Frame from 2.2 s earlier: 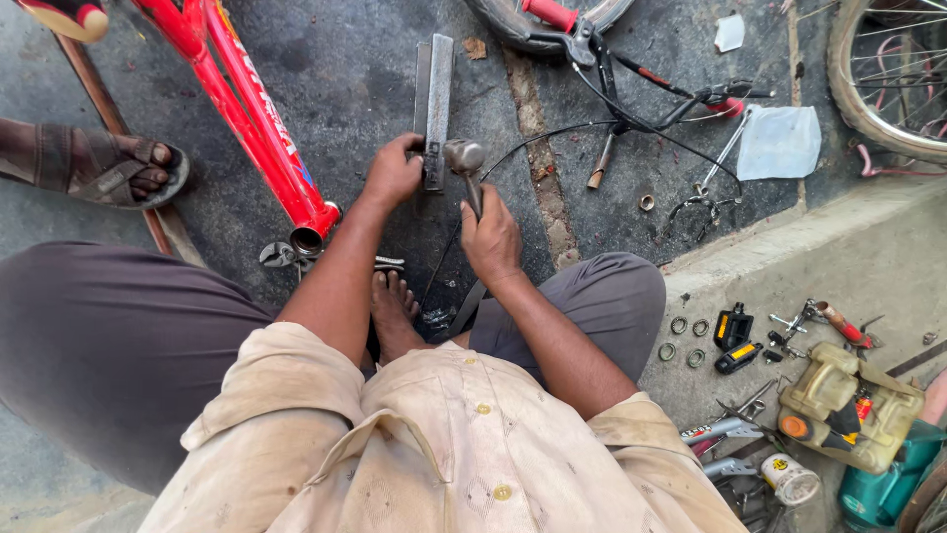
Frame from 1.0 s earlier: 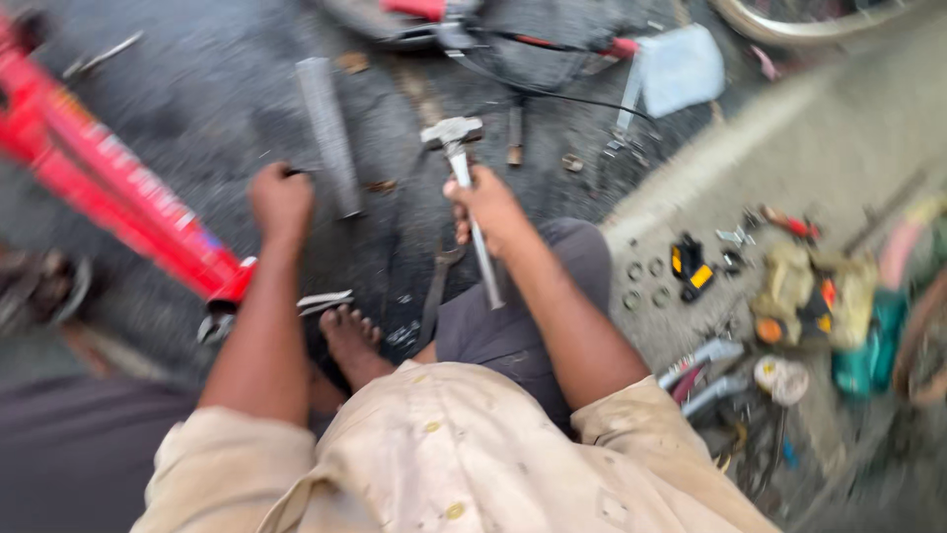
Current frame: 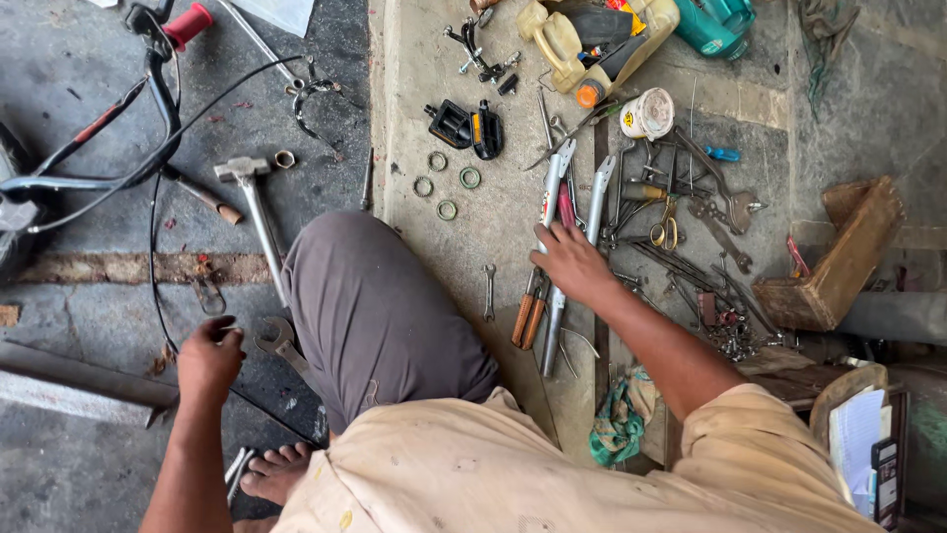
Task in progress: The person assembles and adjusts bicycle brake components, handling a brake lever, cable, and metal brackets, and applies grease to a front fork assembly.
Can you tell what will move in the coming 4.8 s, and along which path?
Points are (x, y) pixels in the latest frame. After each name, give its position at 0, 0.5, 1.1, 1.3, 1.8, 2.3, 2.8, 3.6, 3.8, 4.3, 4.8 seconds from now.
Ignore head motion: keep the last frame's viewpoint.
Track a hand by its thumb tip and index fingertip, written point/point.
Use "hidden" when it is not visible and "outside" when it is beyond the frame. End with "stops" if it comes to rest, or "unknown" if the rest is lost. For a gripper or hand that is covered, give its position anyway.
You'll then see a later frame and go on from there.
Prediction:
silver bicycle fork: (567, 252) (632, 188) (214, 196) (51, 344) (23, 440) (25, 521) (148, 384) (184, 394) (183, 396) (197, 383) (221, 367)
small white grease tub: (647, 114) (647, 114) (647, 114) (642, 107) (617, 97) (519, 179) (425, 236) (438, 260) stops
round white tub lid: (657, 111) (657, 111) (657, 111) (652, 102) (627, 83) (526, 153) (424, 223) (452, 243) (450, 246) (442, 257) (440, 268)
left hand: (237, 330)/(229, 319) (251, 287)/(245, 269) (256, 206)/(226, 193) (93, 325)/(83, 336) (118, 375)/(85, 359) (124, 425)/(86, 411) (191, 375)/(159, 364) (226, 383)/(194, 369) (225, 385)/(194, 367) (233, 376)/(199, 359) (230, 380)/(207, 379)
right hand: (552, 262)/(535, 253) (645, 169)/(639, 166) (569, 137)/(572, 117) (633, 115)/(658, 96) (591, 102)/(657, 80) (517, 190)/(542, 128) (421, 256)/(438, 192) (456, 239)/(444, 222) (456, 235)/(465, 223) (449, 247)/(464, 235) (464, 262)/(476, 252)

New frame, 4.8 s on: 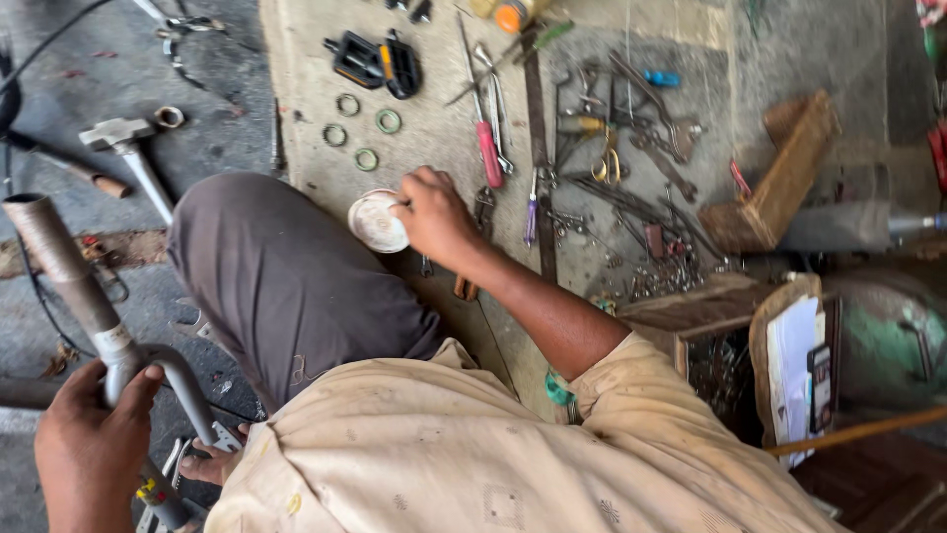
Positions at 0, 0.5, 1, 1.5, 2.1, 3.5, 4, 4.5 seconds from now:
silver bicycle fork: (124, 364) (96, 383) (91, 370) (19, 404) (73, 266) (109, 249) (126, 251) (87, 245)
round white tub lid: (380, 221) (427, 118) stops
left hand: (156, 374)/(131, 376) (130, 382)/(112, 389) (128, 382)/(94, 369) (55, 400)/outside (123, 298)/(100, 260) (138, 301)/(106, 252) (171, 283)/(130, 238) (158, 262)/(78, 235)
right hand: (395, 210)/(405, 197) (438, 138)/(447, 122) (413, 231)/(384, 201) (404, 211)/(391, 196) (36, 98)/outside (151, 160)/outside (103, 143)/outside (7, 60)/outside

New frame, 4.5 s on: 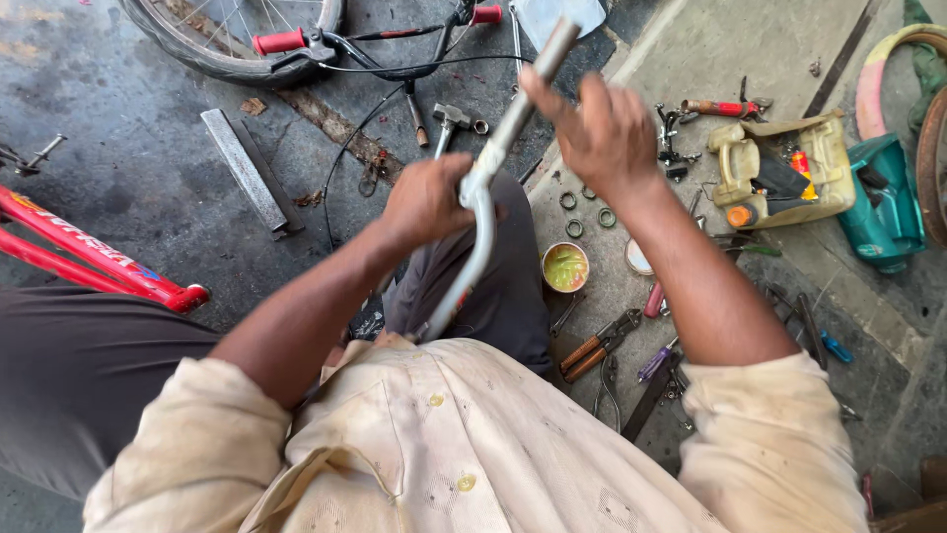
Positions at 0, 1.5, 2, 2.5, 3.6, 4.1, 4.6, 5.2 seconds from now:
silver bicycle fork: (476, 187) (445, 148) (446, 233) (449, 241) (391, 193) (410, 203) (432, 219) (442, 223)
left hand: (493, 218)/(476, 180) (490, 166)/(468, 180) (463, 257)/(448, 256) (469, 267)/(468, 257) (430, 202)/(419, 223) (448, 225)/(444, 237) (471, 248)/(461, 257) (463, 255)/(459, 265)
right hand: (555, 105)/(515, 95) (538, 95)/(534, 31) (513, 190)/(482, 154) (494, 220)/(462, 186) (609, 315)/(594, 276) (611, 303)/(601, 289) (499, 203)/(489, 154) (502, 206)/(484, 155)

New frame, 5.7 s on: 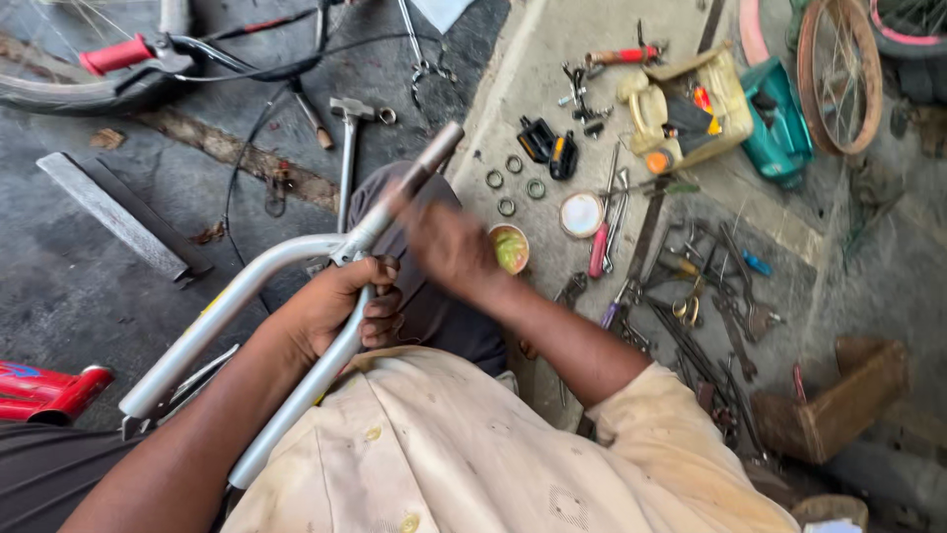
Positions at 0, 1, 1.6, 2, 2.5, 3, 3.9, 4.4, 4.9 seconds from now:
silver bicycle fork: (346, 249) (317, 249) (321, 251) (313, 248) (308, 255) (286, 255) (285, 260) (287, 262) (313, 268)
metal headset ring: (506, 206) (506, 206) (506, 206) (506, 206) (506, 206) (523, 216) (528, 187) (518, 178) (517, 159)
left hand: (391, 275)/(381, 285) (359, 267)/(356, 278) (363, 268)/(357, 278) (352, 269)/(345, 277) (350, 271)/(343, 281) (330, 267)/(325, 278) (330, 272)/(321, 282) (332, 274)/(323, 284) (352, 288)/(347, 292)
right hand: (423, 213)/(410, 173) (527, 327)/(525, 287) (529, 324)/(531, 285) (557, 330)/(575, 295) (548, 226)/(557, 196) (516, 233)/(518, 209) (517, 189)/(526, 185) (515, 197)/(521, 166) (511, 165)/(522, 147)

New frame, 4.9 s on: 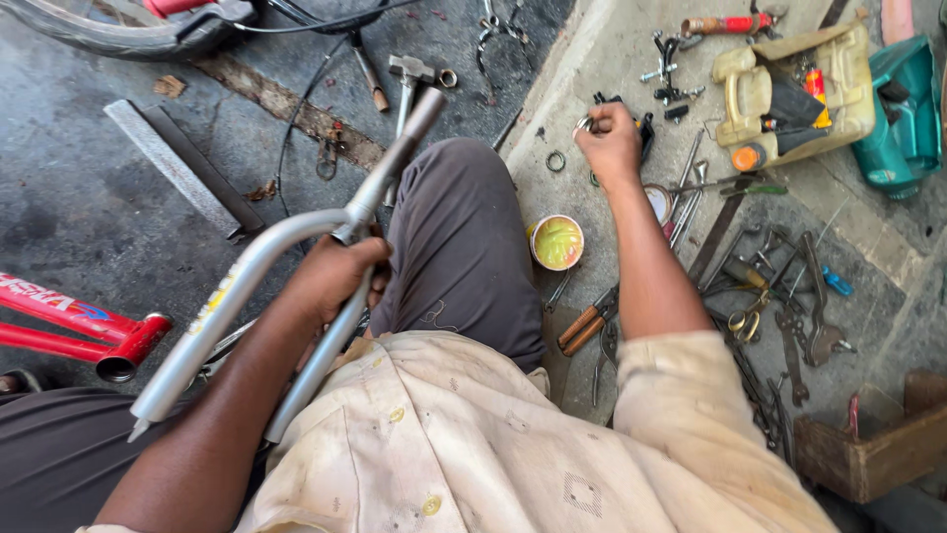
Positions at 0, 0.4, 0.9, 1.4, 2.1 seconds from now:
silver bicycle fork: (349, 225) (401, 230) (388, 229) (389, 222) (325, 209)
metal headset ring: (587, 126) (536, 80) (496, 103) (381, 238) (331, 190)
metal headset ring: (586, 123) (539, 75) (500, 97) (387, 231) (331, 184)
left hand: (388, 251)/(383, 255) (427, 260)/(421, 273) (426, 267)/(421, 267) (428, 262)/(426, 264) (366, 229)/(349, 225)
right hand: (574, 127)/(589, 108) (558, 82)/(557, 62) (520, 108)/(495, 66) (423, 229)/(388, 187) (604, 200)/(610, 177)

